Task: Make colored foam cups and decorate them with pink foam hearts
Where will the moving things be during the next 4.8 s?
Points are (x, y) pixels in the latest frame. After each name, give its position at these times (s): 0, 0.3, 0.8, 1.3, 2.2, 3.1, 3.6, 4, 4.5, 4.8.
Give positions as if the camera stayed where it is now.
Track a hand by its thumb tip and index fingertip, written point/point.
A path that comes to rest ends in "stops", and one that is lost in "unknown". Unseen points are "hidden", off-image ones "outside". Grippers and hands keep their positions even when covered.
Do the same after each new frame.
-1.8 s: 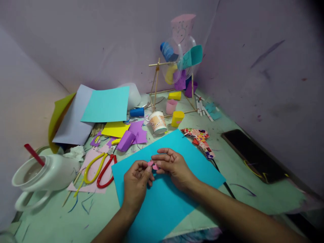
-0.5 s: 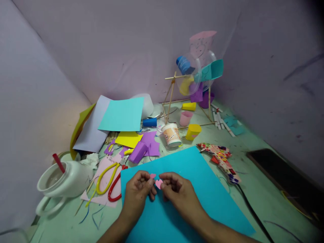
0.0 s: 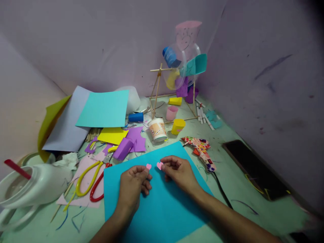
pink foam heart: (149, 167) (143, 163) (146, 170) (147, 164) (154, 169) (144, 166) stops
pink foam heart: (160, 165) (159, 167) (158, 170) (156, 172) (156, 175) stops
floral hot glue gun: (199, 149) (199, 149) (199, 149) (199, 149) (199, 149) (199, 147) (185, 155) (170, 164) stops
left hand: (152, 167)/(149, 173) (149, 169)/(147, 167) (148, 166)/(143, 177) (147, 167)/(145, 167) (150, 170)/(150, 175) (145, 168)/(146, 171) (146, 166)/(147, 172) (145, 167)/(147, 175) (144, 166)/(143, 172) (145, 166)/(145, 171)
right hand: (159, 165)/(161, 163) (158, 165)/(160, 165) (157, 167)/(158, 167) (157, 170)/(157, 170) (156, 170)/(156, 178) (197, 153)/(206, 151) unknown

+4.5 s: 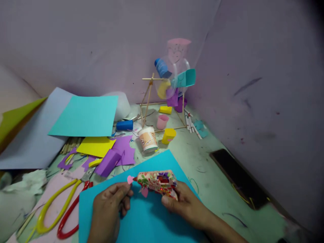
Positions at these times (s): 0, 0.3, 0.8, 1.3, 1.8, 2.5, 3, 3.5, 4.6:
floral hot glue gun: (159, 183) (162, 182) (159, 189) (160, 189) (161, 188) (161, 186) (160, 189) (160, 188) (187, 155)
left hand: (132, 183)/(130, 191) (133, 184)/(132, 190) (133, 184)/(132, 194) (133, 187)/(133, 198) (133, 189)/(134, 199) (133, 192)/(135, 199) (132, 189)/(134, 196) (133, 187)/(134, 195) (132, 184)/(131, 192)
right hand: (160, 198)/(147, 184) (163, 198)/(149, 192) (159, 202)/(147, 189) (158, 204)/(151, 194) (158, 202)/(153, 197) (158, 201)/(154, 199) (157, 202)/(153, 198) (158, 200)/(156, 203) (190, 160)/(190, 154)

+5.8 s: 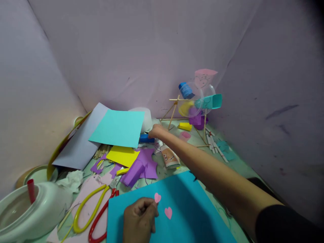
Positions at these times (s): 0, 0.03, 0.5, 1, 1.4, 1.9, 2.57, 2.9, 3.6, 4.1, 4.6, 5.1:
pink foam heart: (157, 198) (157, 198) (149, 192) (151, 193) (151, 193) (169, 213) (170, 211) (172, 211) (174, 208) (174, 207) (168, 203) (172, 205)
blue foam cup: hidden hidden (190, 169) (165, 219) (169, 215) (178, 206) (176, 206) (176, 206) (178, 203) (175, 207) (165, 201) (167, 202)
left hand: (157, 198)/(156, 216) (157, 198)/(156, 216) (151, 197)/(150, 204) (150, 199)/(155, 202) (151, 198)/(153, 200) (162, 222)/(168, 222) (165, 221)/(171, 218) (167, 223)/(171, 217) (168, 225)/(174, 211) (184, 235)/(170, 200) (184, 222)/(167, 200) (182, 224)/(169, 203)

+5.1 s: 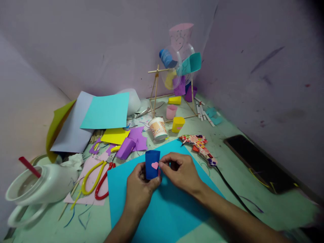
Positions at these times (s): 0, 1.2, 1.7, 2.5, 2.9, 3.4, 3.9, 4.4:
pink foam heart: (155, 165) (153, 165) (155, 159) (150, 172) (151, 172) (151, 172) (149, 170) hidden
blue foam cup: (152, 165) (153, 163) (158, 158) (150, 169) (151, 167) (154, 166) (154, 164) (152, 168)
left hand: (163, 176)/(154, 165) (163, 176)/(156, 164) (157, 169)/(151, 163) (149, 165)/(139, 155) (148, 166)/(139, 156) (151, 168)/(142, 162) (153, 170)/(144, 161) (158, 175)/(152, 162)
right hand: (160, 163)/(158, 166) (162, 158)/(163, 158) (158, 167)/(154, 156) (154, 179)/(143, 170) (154, 177)/(146, 163) (153, 178)/(148, 162) (151, 180)/(150, 161) (150, 181)/(152, 161)

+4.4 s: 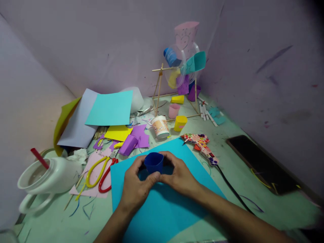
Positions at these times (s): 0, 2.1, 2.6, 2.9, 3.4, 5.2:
pink foam heart: hidden (157, 165) (158, 162) (162, 164) (164, 163) hidden
blue foam cup: (154, 164) (157, 166) (156, 162) (160, 164) (162, 164) (141, 108)
left hand: (159, 170)/(154, 158) (154, 171)/(151, 159) (152, 169)/(151, 157) (152, 172)/(153, 158) (155, 171)/(154, 160) (146, 106)/(141, 105)
right hand: (152, 176)/(154, 157) (167, 155)/(163, 162) (160, 165)/(163, 150) (158, 168)/(160, 149) (160, 165)/(162, 150) (162, 169)/(161, 171)

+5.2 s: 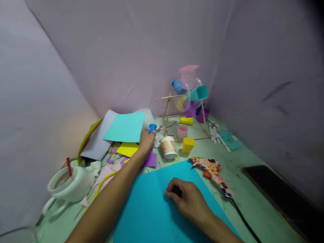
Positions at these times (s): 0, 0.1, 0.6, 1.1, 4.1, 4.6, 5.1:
blue foam cup: (152, 128) (158, 133) (147, 136) (147, 136) (147, 136) hidden hidden
purple foam sheet with cutouts: (151, 160) (151, 160) (151, 160) (151, 160) (177, 144) (182, 169) (185, 190)
purple foam cup: (137, 163) (137, 163) (137, 163) (137, 163) (137, 163) (149, 144) (155, 139)
left hand: (156, 127)/(153, 125) (159, 132)/(150, 126) (121, 208)/(114, 205) (122, 213)/(122, 211) (135, 184)/(138, 171) (151, 151)/(149, 147) (153, 148)/(149, 140)
right hand: (169, 193)/(168, 195) (169, 191)/(167, 190) (192, 201)/(199, 210) (196, 215)/(202, 227) (209, 153)/(208, 157) unknown

